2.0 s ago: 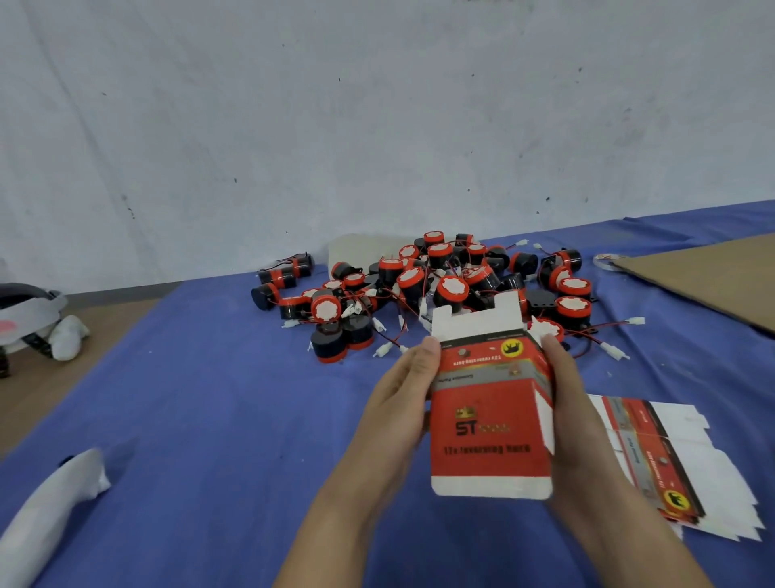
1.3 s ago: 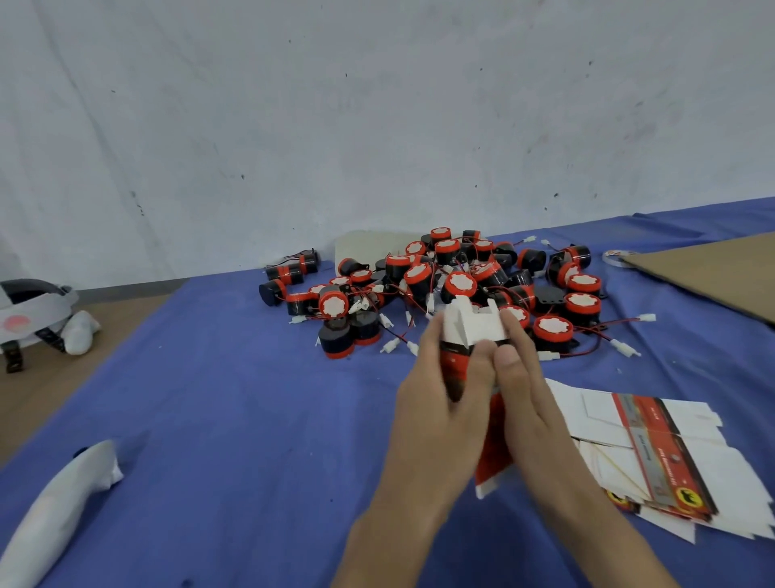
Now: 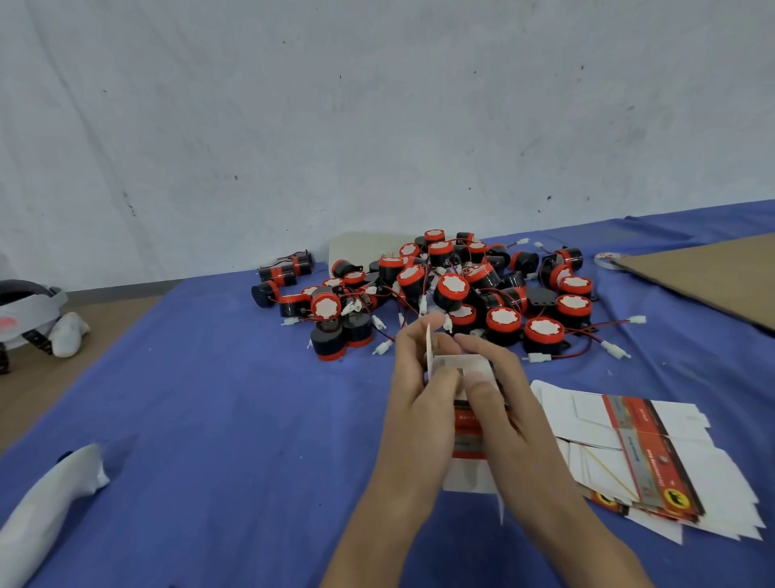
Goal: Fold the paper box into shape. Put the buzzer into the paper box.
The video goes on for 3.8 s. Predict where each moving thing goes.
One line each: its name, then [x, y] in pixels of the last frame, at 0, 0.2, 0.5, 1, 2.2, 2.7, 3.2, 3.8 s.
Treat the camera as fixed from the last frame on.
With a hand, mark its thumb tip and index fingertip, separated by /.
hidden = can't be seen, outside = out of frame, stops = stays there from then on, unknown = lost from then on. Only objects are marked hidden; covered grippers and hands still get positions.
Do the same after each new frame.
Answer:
red and white paper box: [467, 418] [479, 415] [496, 412] [486, 409] [456, 396] [506, 410] stops
red and black buzzer: [412, 282] [412, 282] [412, 282] [412, 282] [412, 282] [412, 282] [420, 265] [521, 445]
left hand: [456, 372]/[461, 318] [472, 336]/[478, 307] [479, 350]/[496, 340] [488, 400]/[491, 341] [489, 432]/[510, 356] [426, 309]/[428, 293] [393, 232]/[405, 228] [510, 151]/[519, 196]
right hand: [476, 376]/[456, 334] [489, 368]/[460, 344] [505, 383]/[482, 353] [479, 385]/[483, 319] [477, 396]/[485, 339] [533, 353]/[554, 307] [616, 331]/[622, 296] [525, 366]/[505, 314]

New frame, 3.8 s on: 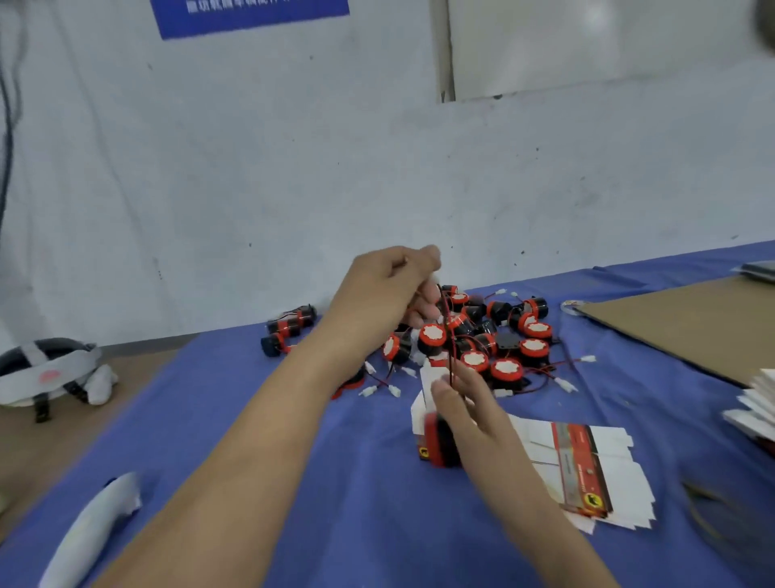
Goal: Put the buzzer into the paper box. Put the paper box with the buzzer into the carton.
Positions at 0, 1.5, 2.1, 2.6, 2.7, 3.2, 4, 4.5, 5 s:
red and white paper box: [430, 424] [430, 424] [448, 435] [452, 433] [454, 436] [450, 442] [443, 446] [439, 451] [440, 455]
red and black buzzer: [443, 439] [492, 361] [435, 392] [443, 417] [444, 422] [442, 437] [443, 440] hidden hidden
left hand: [429, 251]/[439, 276] [455, 355]/[465, 359] [419, 371]/[411, 382] [428, 403]/[414, 405] [428, 413]/[425, 411] [410, 414]/[420, 392] [394, 393]/[405, 383] [416, 421]/[426, 424] [429, 456]/[428, 427]
right hand: [440, 384]/[438, 352] [471, 378]/[500, 335] [449, 427]/[496, 367] [430, 450]/[461, 408] [433, 449]/[463, 406] [434, 452]/[458, 410] [463, 450]/[465, 409] [452, 447]/[442, 436] [448, 475]/[439, 448]

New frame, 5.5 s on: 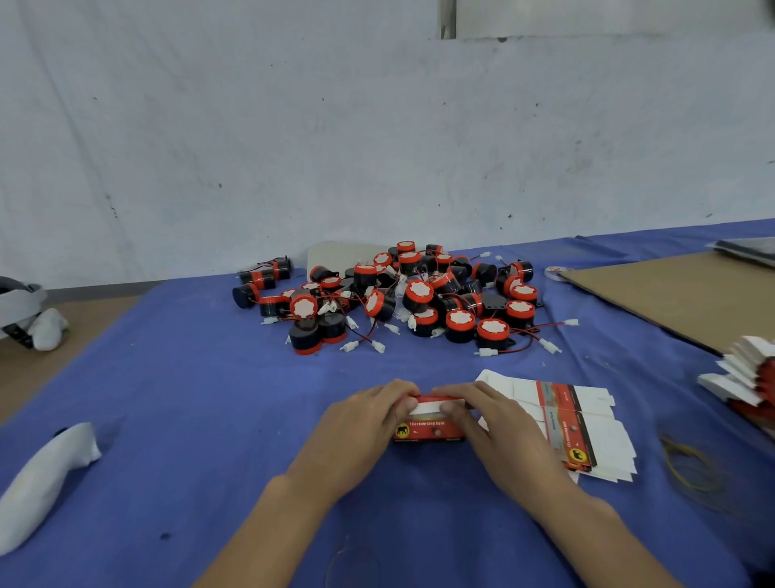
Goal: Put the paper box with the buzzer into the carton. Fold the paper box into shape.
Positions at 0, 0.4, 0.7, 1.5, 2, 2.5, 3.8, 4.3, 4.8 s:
red and white paper box: [430, 419] [430, 427] [428, 437] [427, 435] [543, 321] hidden hidden hidden hidden
red and white paper box: [564, 426] [564, 426] [564, 426] [564, 426] [564, 426] hidden [482, 336] [474, 367] [427, 369]
left hand: [413, 399]/[419, 399] [421, 420]/[422, 403] [414, 419]/[423, 410] [409, 450]/[423, 431] [504, 323]/[505, 313] outside [425, 352]/[428, 353] [494, 412]/[499, 356] [431, 321]/[422, 306]
right hand: [448, 405]/[431, 392] [448, 415]/[437, 409] [445, 422]/[432, 411] [451, 457]/[427, 427] [628, 372]/[622, 336] [590, 430]/[580, 425] [530, 339]/[547, 312] [487, 329]/[484, 313] [440, 344]/[417, 326]

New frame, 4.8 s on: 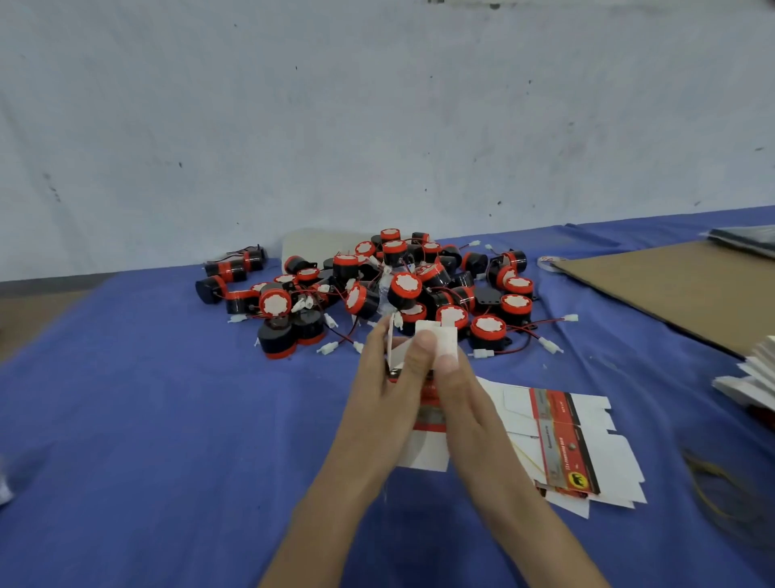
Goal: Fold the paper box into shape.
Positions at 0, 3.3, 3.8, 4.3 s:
red and white paper box: [421, 390] [469, 406] [461, 406] [436, 392]
left hand: [427, 332]/[412, 307] [435, 345]/[462, 327] [456, 393]/[459, 338] [421, 364]/[432, 362]

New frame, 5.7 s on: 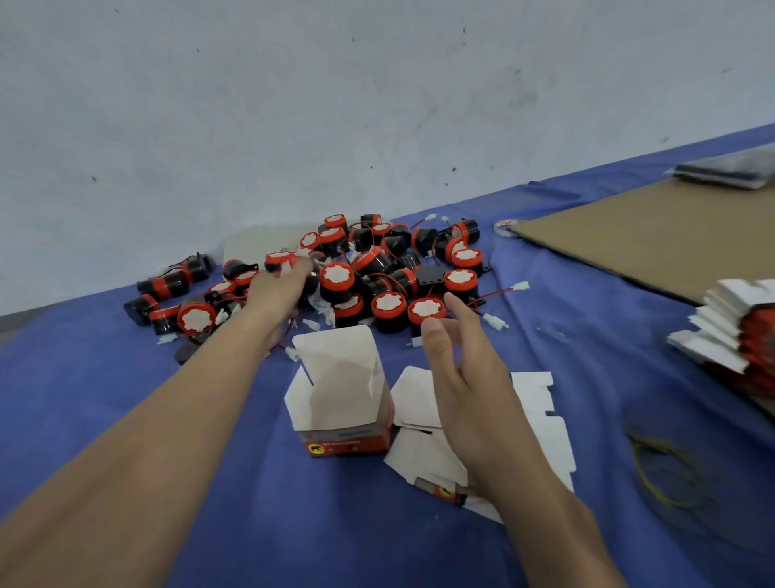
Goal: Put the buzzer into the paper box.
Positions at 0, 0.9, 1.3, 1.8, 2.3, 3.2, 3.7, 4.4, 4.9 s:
red and white paper box: [343, 406] [343, 406] [343, 406] [343, 406] [343, 406] [331, 415] [334, 416] [339, 419] [327, 422]
red and black buzzer: [305, 282] [413, 377] [461, 376] [397, 353] [370, 367] [338, 394] [332, 409] [335, 412] [328, 414]
left hand: [310, 261]/[305, 281] [308, 347]/[344, 286] [346, 377]/[373, 360] [353, 357]/[355, 340] [372, 389]/[376, 310] [316, 361]/[315, 341] [304, 386]/[311, 386] [299, 391]/[311, 389] [273, 363]/[280, 348]
right hand: [436, 320]/[445, 283] [405, 339]/[382, 336] [479, 340]/[420, 363] [413, 306]/[431, 315] [398, 336]/[336, 347] [351, 411]/[334, 367] [342, 413]/[347, 361] [342, 407]/[353, 378] [329, 393]/[366, 348]

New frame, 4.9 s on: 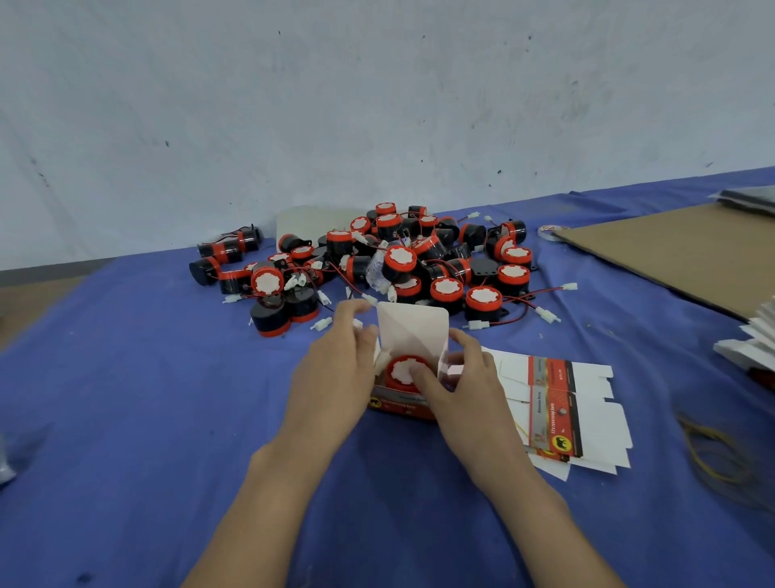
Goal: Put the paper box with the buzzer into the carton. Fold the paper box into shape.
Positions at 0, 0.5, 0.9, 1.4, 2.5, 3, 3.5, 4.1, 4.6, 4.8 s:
red and white paper box: [409, 379] [410, 387] [408, 393] [410, 399] [412, 395] [473, 310] hidden hidden hidden hidden
red and white paper box: [552, 406] [552, 406] [552, 406] [552, 406] [552, 406] [552, 406] [569, 395] [582, 386] [638, 289] [551, 359]
left hand: [367, 322]/[371, 311] [389, 352]/[395, 349] [373, 377]/[400, 365] [404, 401]/[410, 373] [397, 412]/[412, 396] [438, 317]/[435, 293] unknown
right hand: [415, 354]/[443, 321] [434, 347]/[426, 333] [436, 366]/[421, 360] [414, 392]/[405, 365] [428, 420]/[408, 377] [573, 324]/[563, 290] [610, 385]/[613, 365] [625, 398]/[663, 349] [741, 261]/outside [569, 300]/[550, 253]

